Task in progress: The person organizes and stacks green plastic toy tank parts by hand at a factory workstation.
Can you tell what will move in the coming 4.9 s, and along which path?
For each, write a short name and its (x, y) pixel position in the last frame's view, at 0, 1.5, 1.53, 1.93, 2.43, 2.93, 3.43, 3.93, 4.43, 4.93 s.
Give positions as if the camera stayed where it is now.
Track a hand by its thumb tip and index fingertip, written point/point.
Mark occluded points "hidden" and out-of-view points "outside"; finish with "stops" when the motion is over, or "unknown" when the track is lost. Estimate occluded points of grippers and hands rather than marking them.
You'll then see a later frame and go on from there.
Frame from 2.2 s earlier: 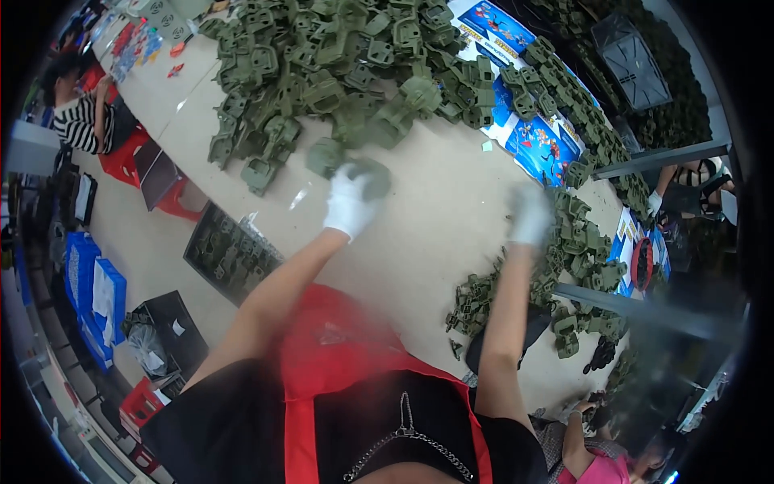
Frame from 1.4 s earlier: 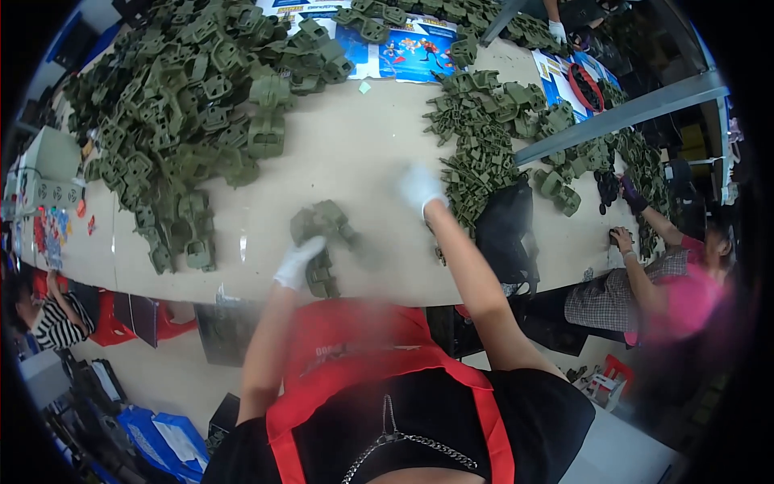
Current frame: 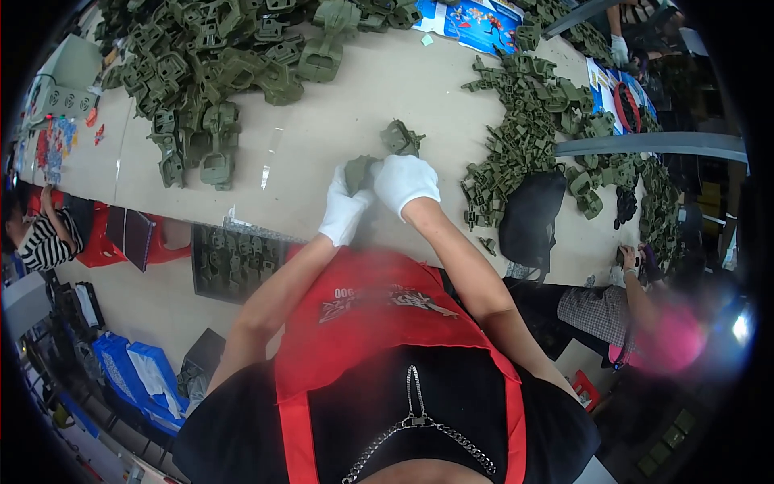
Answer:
green toy vehicle body shell: (358, 177) (356, 208) (356, 208) (348, 209) (336, 192) (344, 186) (348, 199) (364, 211) (337, 180) (354, 263)
green toy vehicle chassis: (403, 143) (403, 143) (403, 143) (403, 143) (411, 165) (408, 154) (365, 193) (371, 210) (355, 204) (369, 269)
left hand: (368, 190)/(364, 164) (370, 214)/(356, 200) (370, 214)/(356, 201) (360, 216)/(364, 210) (338, 183)/(335, 173) (324, 174)/(344, 163) (337, 199)/(341, 151) (350, 216)/(366, 162) (345, 179)/(338, 136) (360, 285)/(369, 230)
right hand: (381, 170)/(386, 178) (387, 243)/(395, 238) (385, 245)/(394, 238) (374, 234)/(385, 232) (407, 173)/(428, 164) (413, 144)/(416, 132) (377, 177)/(376, 156) (382, 191)/(380, 171) (377, 208)/(381, 172) (383, 283)/(367, 203)

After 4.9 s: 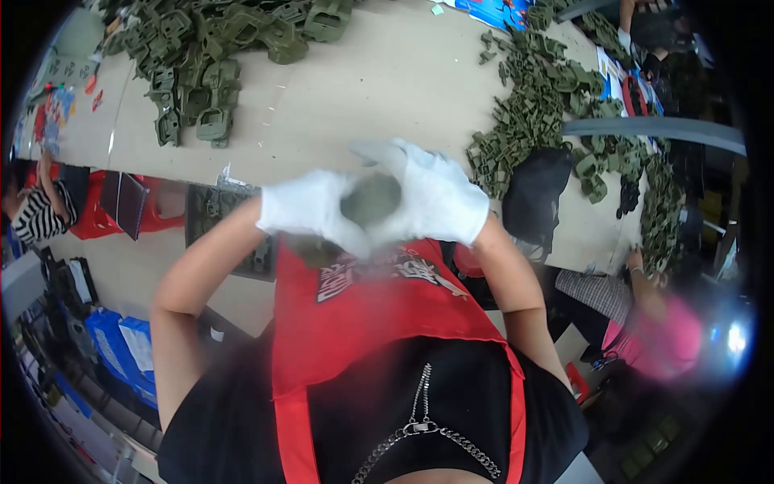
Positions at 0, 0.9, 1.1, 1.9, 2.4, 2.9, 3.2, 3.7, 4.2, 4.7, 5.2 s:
green toy vehicle body shell: (351, 218) (382, 221) (389, 222) (369, 208) (431, 121) hidden hidden hidden hidden hidden hidden
green toy vehicle chassis: (366, 203) (376, 210) (380, 212) (369, 198) (434, 114) hidden hidden hidden hidden hidden hidden
green toy vehicle body shell: hidden hidden hidden hidden hidden hidden (265, 39) (333, 85) (424, 151) (373, 137) (333, 138)
green toy vehicle chassis: hidden hidden hidden hidden hidden hidden hidden (333, 77) (418, 152) (383, 127) (426, 110)
left hand: (356, 241)/(368, 185) (357, 240)/(345, 185) (365, 231)/(350, 186) (380, 226)/(370, 174) (438, 180)/(414, 134) (389, 117)/(361, 83) (293, 49)/(243, 55) (344, 111)/(335, 91) (391, 200)/(401, 122) (379, 119)/(388, 120) (304, 123)/(350, 119)
right hand: (381, 240)/(368, 154) (444, 222)/(439, 200) (409, 218)/(413, 170) (376, 252)/(377, 184) (413, 123)/(417, 109) (594, 64)/(591, 64) (579, 42)/(594, 51) (364, 102)/(367, 77) (435, 100)/(420, 109) (381, 167)/(395, 116) (474, 29)/(486, 35)

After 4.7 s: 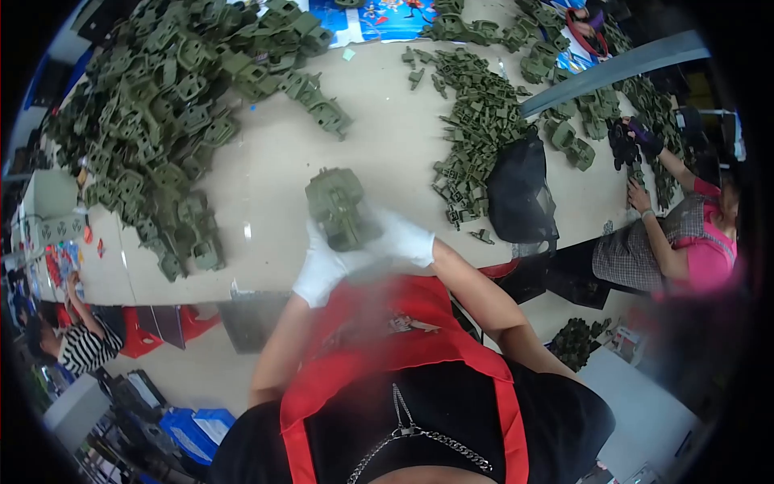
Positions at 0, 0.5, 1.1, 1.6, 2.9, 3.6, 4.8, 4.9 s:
green toy vehicle body shell: (341, 215) (309, 226) (323, 223) (307, 231) (311, 237) (342, 249) (342, 243) (331, 243)
green toy vehicle chassis: (341, 211) (371, 176) stops
bunch of small green plastic parts: (474, 91) (474, 91) (474, 91) (462, 108) (421, 140) (427, 138) stops
left hand: (333, 209)/(346, 196) (273, 237)/(315, 207) (327, 217)/(332, 205) (312, 209)/(320, 208) (317, 227)/(324, 215) (333, 239)/(334, 218) (346, 235)/(338, 205) (332, 233)/(329, 205)
right hand: (357, 242)/(352, 188) (393, 55)/(410, 52) (409, 50)/(411, 43) (467, 67)/(481, 69) (433, 91)/(442, 80) (380, 215)/(380, 189) (397, 196)/(392, 181) (506, 171)/(506, 164)

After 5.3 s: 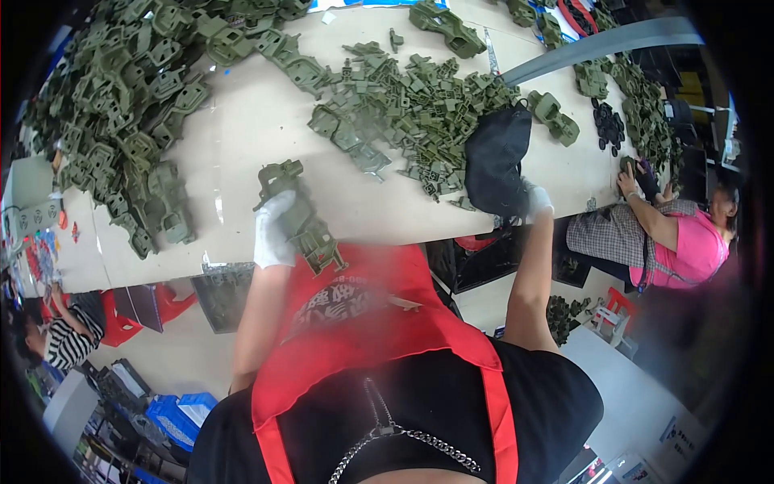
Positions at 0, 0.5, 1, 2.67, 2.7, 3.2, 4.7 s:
green toy vehicle body shell: (299, 217) (302, 229) (306, 222) (248, 240) (250, 239) (268, 231) (337, 270)
green toy vehicle chassis: (348, 139) (348, 139) (348, 139) (306, 189) (308, 188) (262, 227) (324, 270)
left hand: (288, 194)/(296, 179) (297, 216)/(311, 200) (301, 211)/(312, 198) (225, 236)/(241, 214) (227, 236)/(244, 212) (227, 256)/(271, 181) (348, 299)/(322, 248)
right hand: (528, 172)/(515, 176) (378, 120)/(379, 107) (385, 160)/(387, 140) (309, 204)/(313, 182) (310, 196)/(310, 171) (284, 213)/(267, 193) (353, 282)/(324, 237)

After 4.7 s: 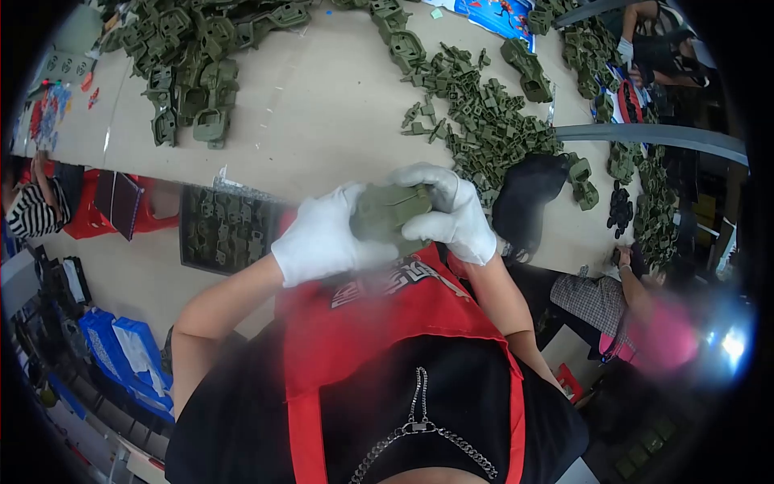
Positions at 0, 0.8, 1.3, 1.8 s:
green toy vehicle body shell: (389, 220) (353, 224) (389, 219) (376, 226)
green toy vehicle chassis: (392, 209) (362, 205) (386, 207) (366, 214)
left hand: (391, 252)/(373, 199) (387, 209)/(387, 171) (357, 222)/(346, 178) (360, 239)/(348, 191)
right hand: (405, 236)/(393, 183) (390, 195)/(386, 159) (425, 200)/(429, 170) (366, 229)/(361, 193)

